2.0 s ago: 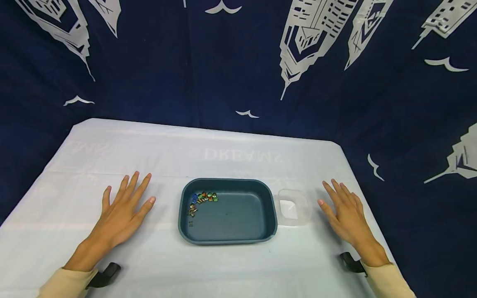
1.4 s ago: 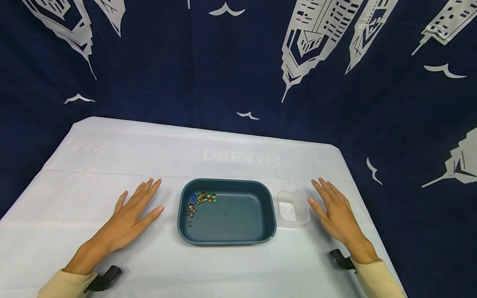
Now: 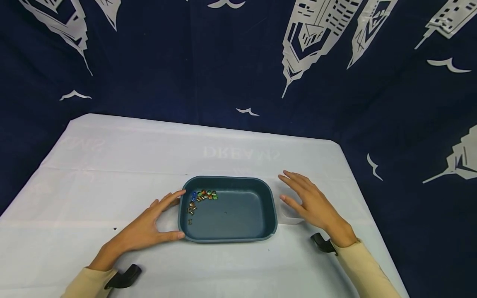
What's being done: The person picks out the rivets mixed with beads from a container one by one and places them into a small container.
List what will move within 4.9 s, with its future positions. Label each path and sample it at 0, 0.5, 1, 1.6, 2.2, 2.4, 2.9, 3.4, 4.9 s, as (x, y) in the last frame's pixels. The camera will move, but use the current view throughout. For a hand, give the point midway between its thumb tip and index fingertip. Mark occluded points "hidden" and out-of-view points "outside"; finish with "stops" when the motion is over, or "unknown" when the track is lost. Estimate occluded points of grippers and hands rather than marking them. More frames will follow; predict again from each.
right hand: (285, 188) (271, 187) (251, 187) (225, 187) (206, 204) (202, 207) (199, 207) (198, 210) (200, 206)

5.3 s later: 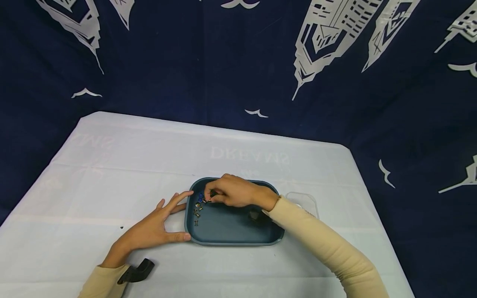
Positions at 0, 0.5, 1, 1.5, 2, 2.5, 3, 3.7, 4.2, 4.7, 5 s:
small metal rivet: (208, 201) (222, 191) (231, 188) (243, 188) (263, 188) (276, 192) (286, 193) (295, 198) hidden hidden hidden
right hand: (213, 201) (225, 191) (235, 189) (247, 187) (268, 189) (281, 192) (291, 194) (300, 199) (303, 198) (298, 196) (292, 193)

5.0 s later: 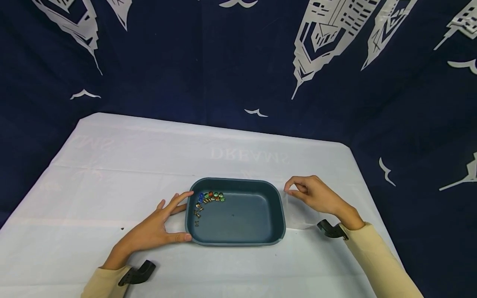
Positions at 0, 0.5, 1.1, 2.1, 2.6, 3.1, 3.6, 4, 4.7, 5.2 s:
right hand: (292, 193) (283, 190) (265, 190) (236, 201) (224, 207) (212, 214) (203, 222) stops

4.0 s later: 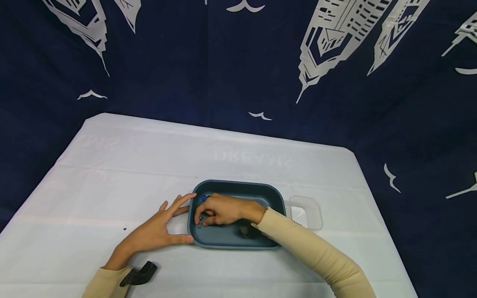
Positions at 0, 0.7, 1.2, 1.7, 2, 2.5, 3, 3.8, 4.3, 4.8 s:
small metal rivet: (200, 227) (201, 226) (201, 224) (200, 219) (202, 215) (215, 205) (228, 198) (255, 193) (269, 195) (279, 196)
right hand: (203, 225) (205, 226) (205, 226) (204, 220) (206, 214) (219, 205) (233, 198) (259, 194) (273, 196) (283, 197)

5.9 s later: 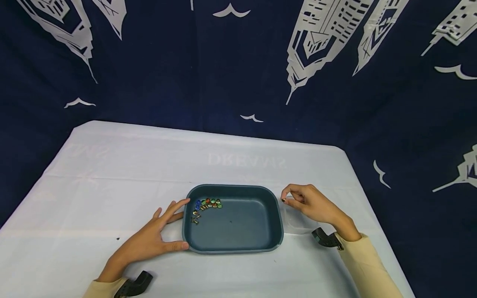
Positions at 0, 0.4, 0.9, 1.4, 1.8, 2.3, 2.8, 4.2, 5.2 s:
right hand: (288, 201) (293, 203) (297, 202) (294, 201) (286, 199) (281, 199) (278, 200) (258, 201) (226, 205)

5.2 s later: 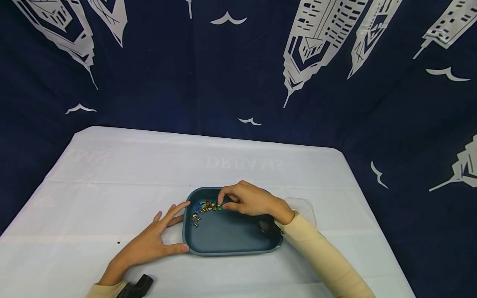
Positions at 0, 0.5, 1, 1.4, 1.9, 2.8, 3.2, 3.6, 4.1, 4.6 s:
small metal rivet: hidden hidden hidden hidden (199, 221) (201, 220) (201, 220) (204, 217) (213, 209) (226, 201)
right hand: (226, 207) (210, 213) (204, 218) (202, 220) (202, 220) (205, 221) (206, 221) (209, 218) (218, 209) (230, 202)

